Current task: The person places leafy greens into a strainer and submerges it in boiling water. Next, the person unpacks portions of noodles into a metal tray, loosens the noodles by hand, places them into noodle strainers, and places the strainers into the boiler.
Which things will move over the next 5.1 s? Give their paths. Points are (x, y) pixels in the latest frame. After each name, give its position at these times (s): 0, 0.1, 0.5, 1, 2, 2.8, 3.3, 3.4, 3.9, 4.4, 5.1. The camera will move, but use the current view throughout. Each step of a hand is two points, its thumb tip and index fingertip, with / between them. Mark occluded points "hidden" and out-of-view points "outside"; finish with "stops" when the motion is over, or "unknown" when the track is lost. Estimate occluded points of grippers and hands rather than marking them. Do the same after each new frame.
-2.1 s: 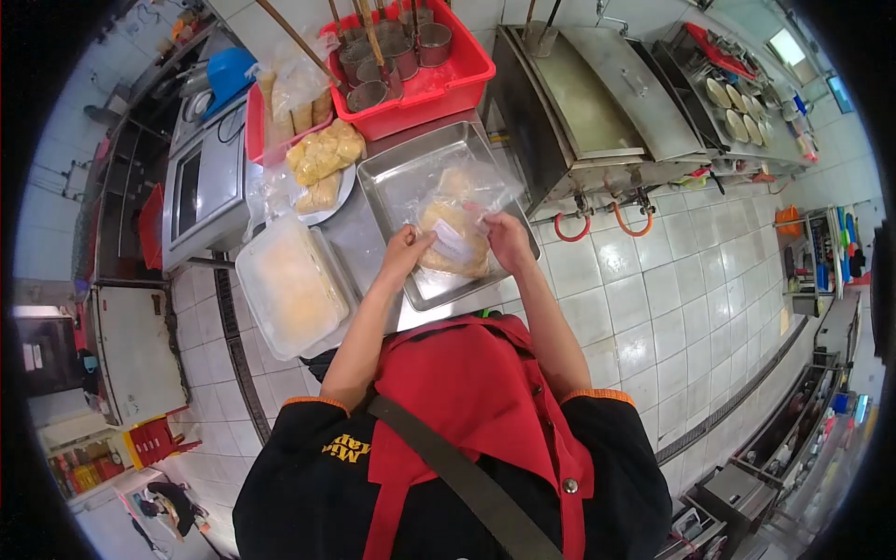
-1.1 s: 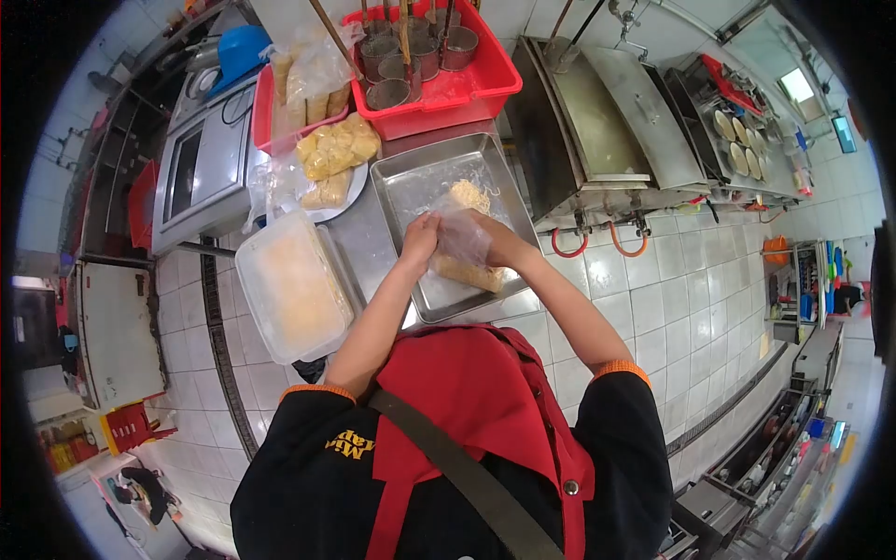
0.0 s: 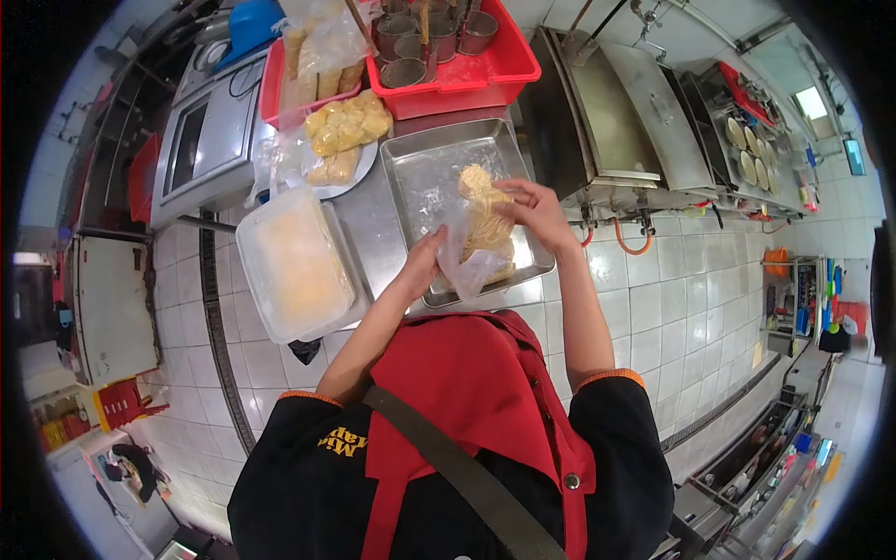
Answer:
clear plastic bag of noodles: (476, 255) (475, 259) (476, 256) (478, 261) (489, 241) (496, 280) (484, 273) (485, 274) (474, 279) (476, 278) (258, 96)
yellow noodle portion: (475, 179) (475, 179) (475, 179) (475, 179) (475, 179) (475, 179) (475, 179) (475, 179) (475, 179) (475, 179) (493, 222)
yellow noodle portion: (489, 217) (492, 202) (443, 170) (436, 163) stops
yellow noodle portion: hidden hidden hidden hidden hidden (532, 191) (562, 123) (573, 95) (446, 279) stops
left hand: (439, 225)/(450, 228) (441, 226)/(453, 230) (445, 231)/(450, 232) (467, 232)/(460, 234) (446, 230)/(464, 232) (470, 288)/(472, 291) (486, 298)/(490, 280) (482, 303)/(492, 292) (483, 324)/(497, 325) (485, 321)/(498, 322) (202, 64)/(206, 55)
right hand: (498, 208)/(493, 188) (496, 186)/(489, 169) (461, 173)/(463, 167) (493, 250)/(488, 232) (516, 233)/(502, 207) (547, 162)/(523, 153) (588, 80)/(529, 66) (612, 51)/(545, 29) (458, 232)/(472, 215) (426, 121)/(419, 129) (492, 235)/(498, 205)

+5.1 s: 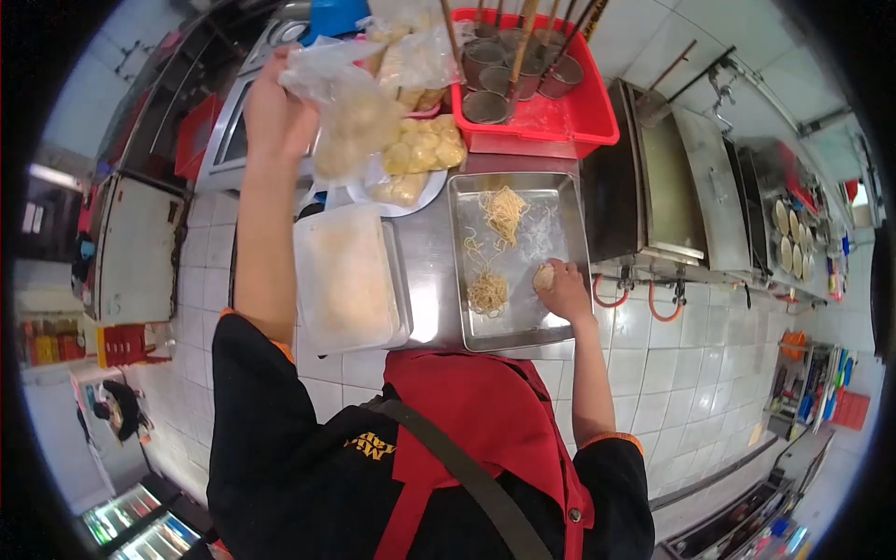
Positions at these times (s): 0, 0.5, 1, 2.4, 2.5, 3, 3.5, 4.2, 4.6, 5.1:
clear plastic bag of noodles: (350, 112) (369, 76) stops
left hand: (291, 56)/(297, 47) (465, 132)/(459, 122) (506, 292)/(510, 266) (533, 275)/(540, 249) (531, 276)/(539, 248) (535, 272)/(537, 237) (535, 276)/(540, 246) (539, 274)/(547, 251) (534, 274)/(543, 249) (533, 278)/(538, 254)
right hand: (541, 289)/(552, 261) (552, 300)/(572, 264) (554, 296)/(562, 272) (569, 283)/(578, 266) (567, 283)/(576, 266) (570, 281)/(581, 267) (575, 278)/(585, 260) (567, 284)/(570, 268) (567, 278)/(570, 266) (577, 288)/(574, 269)

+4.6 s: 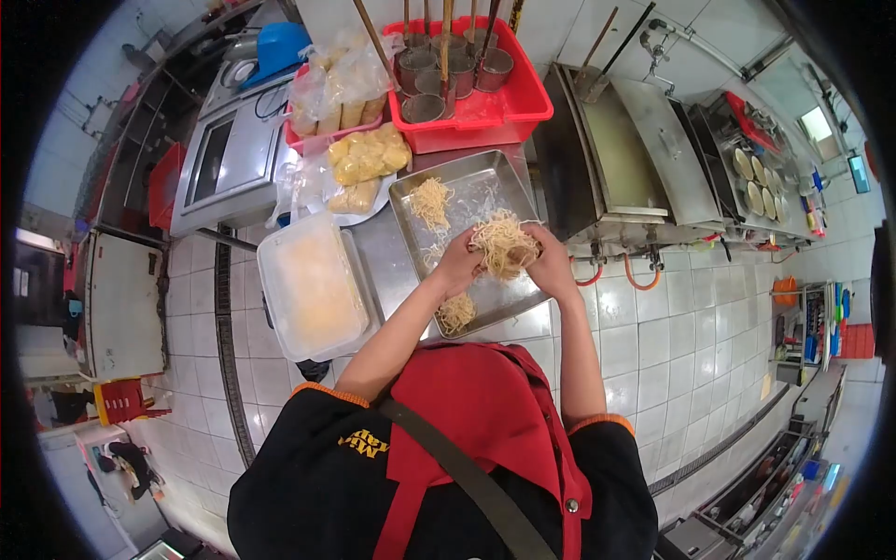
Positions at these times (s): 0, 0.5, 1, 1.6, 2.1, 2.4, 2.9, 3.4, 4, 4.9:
yellow noodle portion: (501, 245) (511, 246) (498, 269) (498, 269) (509, 293) (507, 281) (454, 122) (419, 68) (422, 115) (422, 115)
yellow noodle portion: (430, 202) (430, 202) (430, 202) (430, 202) (430, 202) (430, 202) (430, 202) (430, 202) (430, 202) (461, 192)
left hand: (489, 252)/(494, 227) (489, 257)/(490, 233) (477, 266)/(479, 246) (492, 262)/(497, 247) (463, 258)/(474, 245) (443, 260)/(459, 239) (411, 267)/(423, 246) (398, 265)/(411, 243) (402, 241)/(415, 225) (444, 192)/(441, 177)
right hand: (519, 247)/(520, 235) (533, 257)/(525, 239) (521, 277)/(525, 251) (498, 283)/(502, 232) (499, 284)/(505, 260) (505, 289)/(506, 267) (448, 112)/(446, 100) (414, 55)/(419, 41) (426, 86)/(421, 76) (460, 193)/(465, 169)

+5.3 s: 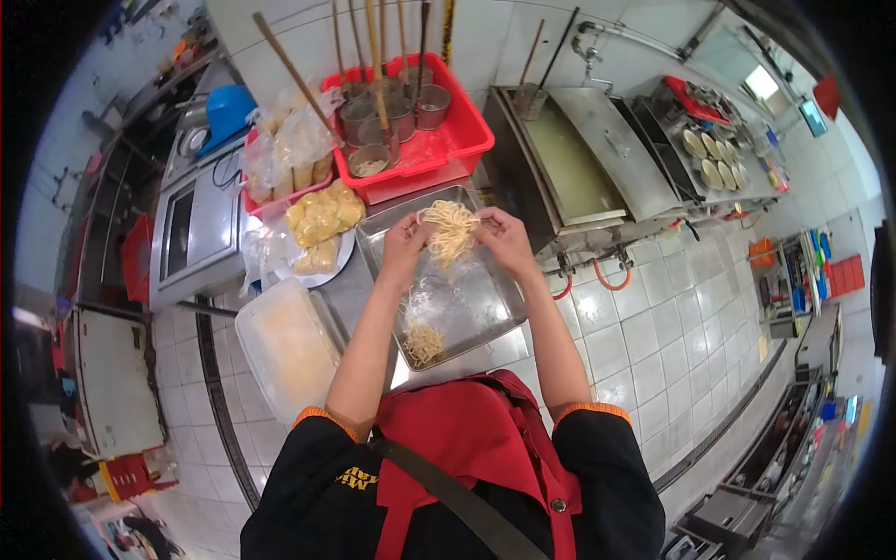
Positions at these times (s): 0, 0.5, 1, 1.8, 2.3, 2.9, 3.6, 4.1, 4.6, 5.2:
yellow noodle portion: (448, 230) (435, 235) (448, 250) (456, 220) (456, 254) (457, 239) (422, 224) (432, 151) (377, 134) (374, 139)
left hand: (431, 224)/(432, 216) (435, 242)/(430, 216) (433, 240)/(433, 224) (436, 240)/(432, 218) (436, 257)/(422, 237) (445, 249)/(440, 234) (402, 215)/(416, 216) (362, 143)/(367, 144) (357, 101)/(374, 109) (380, 174)/(384, 156)
right hand: (472, 229)/(473, 214) (463, 246)/(472, 232) (469, 250)/(476, 228) (451, 230)/(445, 217) (451, 263)/(447, 244) (462, 254)/(459, 232) (410, 250)/(411, 202) (438, 133)/(429, 128) (387, 111)/(387, 107) (431, 341)/(418, 318)

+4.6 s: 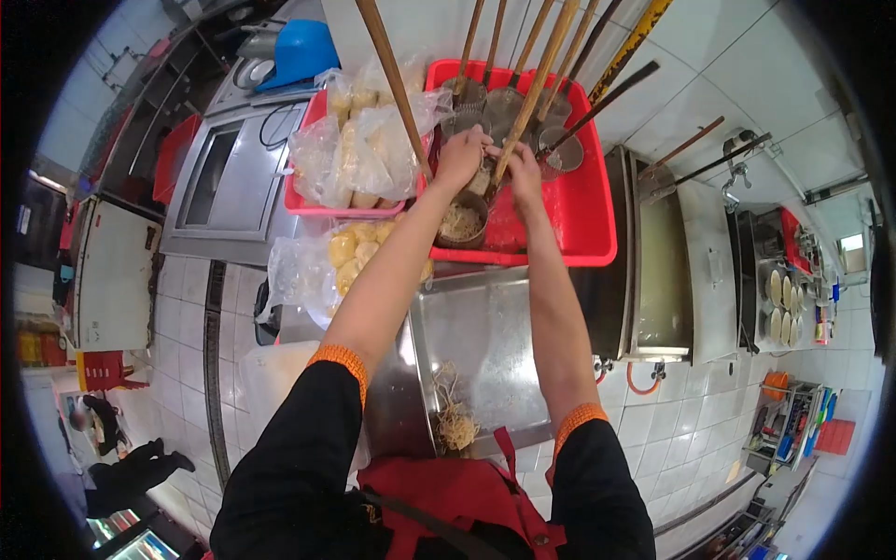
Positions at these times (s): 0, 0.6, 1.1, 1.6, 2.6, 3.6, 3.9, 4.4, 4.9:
yellow noodle portion: (456, 427) (451, 423) (490, 385) (506, 377) (502, 387) (495, 369) (492, 317) (498, 285) (533, 107)
left hand: (472, 122)/(489, 138) (479, 321)/(494, 286) (483, 416)/(486, 376) (456, 395)/(454, 366) (492, 393)/(498, 360) (457, 361)/(452, 333) (441, 300)/(439, 280) (487, 261)/(491, 251) (497, 84)/(519, 87)
right hand: (505, 151)/(505, 141) (453, 439)/(449, 414) (508, 392)/(514, 375) (555, 393)/(556, 377) (524, 404)/(541, 375) (498, 409)/(528, 367) (499, 357)/(543, 323) (495, 296)/(508, 276) (521, 108)/(543, 100)

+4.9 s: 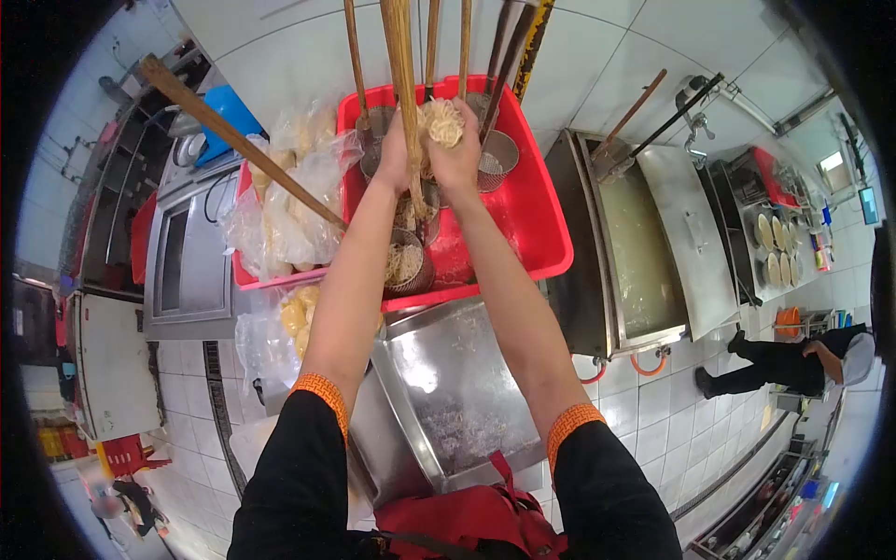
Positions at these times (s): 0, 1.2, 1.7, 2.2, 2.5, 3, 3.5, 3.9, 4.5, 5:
yellow noodle portion: (442, 123) (446, 193) hidden hidden hidden hidden hidden hidden hidden hidden
bunch of long-handled noodle strainers: (416, 217) (420, 228) (421, 249) outside (703, 441) (640, 285) (647, 275) (656, 272) stops
translucent plastic container lid: (258, 445) (258, 445) (258, 445) (258, 445) (258, 445) (258, 445) (258, 445) (258, 445) (285, 458) (245, 496)
left hand: (404, 108)/(428, 103) (466, 91)/(452, 80) unknown
right hand: (429, 129)/(452, 112) (453, 167)/(459, 146) (578, 421)/(598, 400) (690, 445)/(690, 432) (736, 437)/(734, 425) (717, 466)/(712, 461) (718, 445)/(713, 437) (687, 405)/(681, 400) (304, 431)/(296, 392) (301, 444)/(287, 434)

